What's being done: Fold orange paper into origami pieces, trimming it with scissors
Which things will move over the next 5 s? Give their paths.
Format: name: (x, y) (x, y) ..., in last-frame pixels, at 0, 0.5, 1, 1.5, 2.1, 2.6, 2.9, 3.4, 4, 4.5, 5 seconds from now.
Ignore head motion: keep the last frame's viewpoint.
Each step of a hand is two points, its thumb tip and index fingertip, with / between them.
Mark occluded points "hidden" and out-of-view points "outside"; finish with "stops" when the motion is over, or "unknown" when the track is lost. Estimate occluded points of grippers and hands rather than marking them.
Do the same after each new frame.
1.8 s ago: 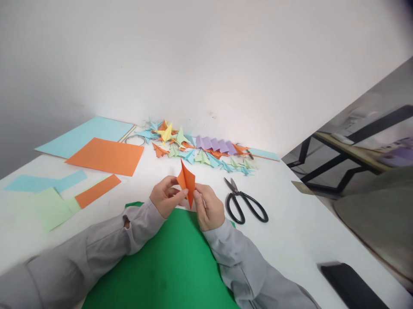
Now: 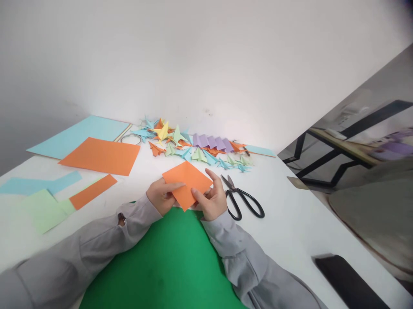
left hand: (177, 195)/(186, 186) (181, 194)/(179, 188) (185, 199)/(185, 184) (181, 195)/(182, 188) (183, 185)/(183, 184) (184, 182)/(177, 182) (184, 180)/(173, 175) (184, 178)/(177, 183) (182, 179)/(174, 185) stops
right hand: (191, 187)/(205, 170) (208, 182)/(200, 174) (193, 196)/(190, 189) (189, 195)/(190, 184) (188, 193)/(189, 184) (191, 185)/(197, 187) (191, 185)/(198, 176) (195, 180)/(196, 183) stops

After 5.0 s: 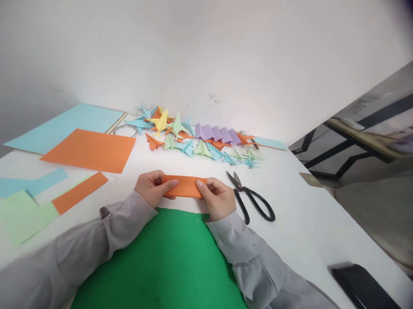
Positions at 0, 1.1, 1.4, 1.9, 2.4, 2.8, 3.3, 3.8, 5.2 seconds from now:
small orange origami paper: (184, 186) (185, 191) (185, 192) (186, 191) (187, 191) (190, 192) (189, 190) (188, 193) (190, 194)
left hand: (182, 179)/(170, 187) (185, 216)/(182, 194) (184, 215)/(183, 193) (184, 211)/(184, 192) (184, 212)/(184, 192) (180, 218)/(184, 197) (178, 218)/(183, 199) (173, 211)/(180, 199) (175, 200)/(179, 195)
right hand: (196, 180)/(198, 186) (197, 186)/(197, 194) (196, 187)/(196, 193) (197, 188)/(196, 192) (197, 187)/(198, 191) (200, 187)/(204, 179) (200, 187)/(196, 181) (200, 188)/(196, 182) (205, 201)/(203, 186)

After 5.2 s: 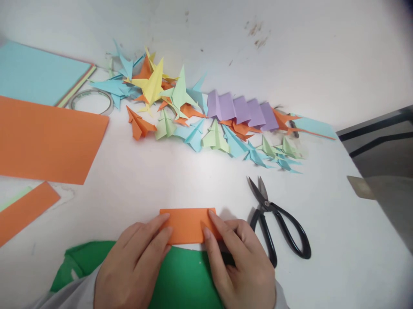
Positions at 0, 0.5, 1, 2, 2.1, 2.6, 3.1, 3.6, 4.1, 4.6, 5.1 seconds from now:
left hand: (163, 245)/(171, 229) (159, 247)/(167, 239) (155, 249)/(165, 247) (154, 250)/(167, 236) (154, 250)/(167, 236) (154, 247)/(165, 234) (156, 248)/(165, 232) (160, 246)/(165, 230) (159, 245)/(166, 230) (158, 246)/(165, 232) (154, 246)/(164, 231)

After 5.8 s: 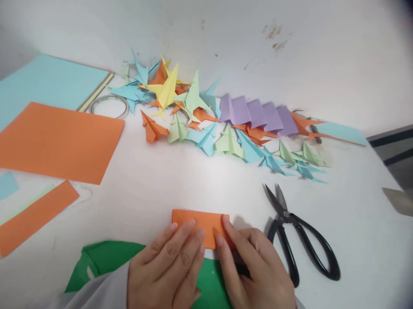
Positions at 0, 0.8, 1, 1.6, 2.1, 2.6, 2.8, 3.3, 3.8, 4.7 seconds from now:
small orange origami paper: (200, 229) (200, 230) (200, 229) (200, 228) (198, 228) (198, 232) (197, 230) (198, 234) (196, 237) (186, 204)
left hand: (199, 278)/(204, 249) (204, 287)/(200, 235) (202, 282)/(199, 235) (192, 276)/(197, 236) (196, 288)/(201, 237) (197, 285)/(198, 233) (196, 281)/(197, 233) (185, 273)/(190, 234) (168, 253)/(173, 240) (175, 214)/(177, 207)
right hand: (221, 241)/(223, 216) (221, 242)/(223, 216) (221, 242)/(222, 217) (217, 239)/(223, 217) (215, 239)/(220, 216) (198, 273)/(199, 246) (196, 266)/(199, 241) (218, 260)/(216, 254) (222, 259)/(221, 253) (204, 222)/(197, 217)

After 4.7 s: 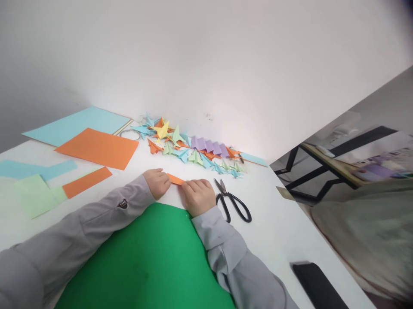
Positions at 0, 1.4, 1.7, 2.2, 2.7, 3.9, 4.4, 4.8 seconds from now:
small orange origami paper: (176, 180) (176, 179) (180, 183) (183, 179) (180, 184) (177, 180) (183, 175) (177, 183)
left hand: (170, 184)/(170, 186) (165, 177)/(169, 178) (176, 189)/(179, 189) (165, 175)/(166, 176) (175, 187)/(180, 188) (164, 176)/(172, 177) (170, 172)/(172, 164) (177, 177)/(174, 171)
right hand: (184, 188)/(181, 188) (194, 183)/(192, 179) (182, 189)/(178, 188) (194, 185)/(188, 182) (182, 189)/(178, 187) (187, 185)/(183, 183) (195, 181)/(189, 180) (194, 181)/(189, 174)

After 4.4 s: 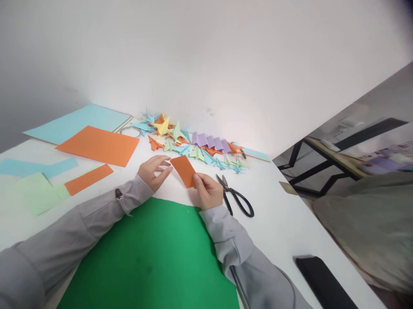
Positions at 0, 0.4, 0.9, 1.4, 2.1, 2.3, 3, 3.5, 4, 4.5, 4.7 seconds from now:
small orange origami paper: (184, 171) (178, 179) (179, 183) (187, 173) (182, 180) (181, 179) (183, 178) (183, 179) (178, 189) (176, 190) (177, 181)
left hand: (171, 168)/(172, 160) (177, 173)/(175, 167) (178, 174)/(179, 172) (176, 173)/(176, 164) (181, 179)/(180, 178) (180, 178)/(178, 177) (185, 184)/(182, 179) (187, 184)/(184, 180) (185, 183)/(184, 181) (184, 186)/(187, 185) (179, 177)/(178, 168)
right hand: (195, 176)/(190, 176) (195, 177)/(190, 170) (191, 182)/(182, 178) (191, 178)/(188, 178) (188, 179)/(187, 175) (193, 177)/(196, 163) (184, 183)/(187, 187) (184, 182)/(191, 175) (179, 185)/(181, 185) (180, 190)/(183, 184) (187, 181)/(185, 175)

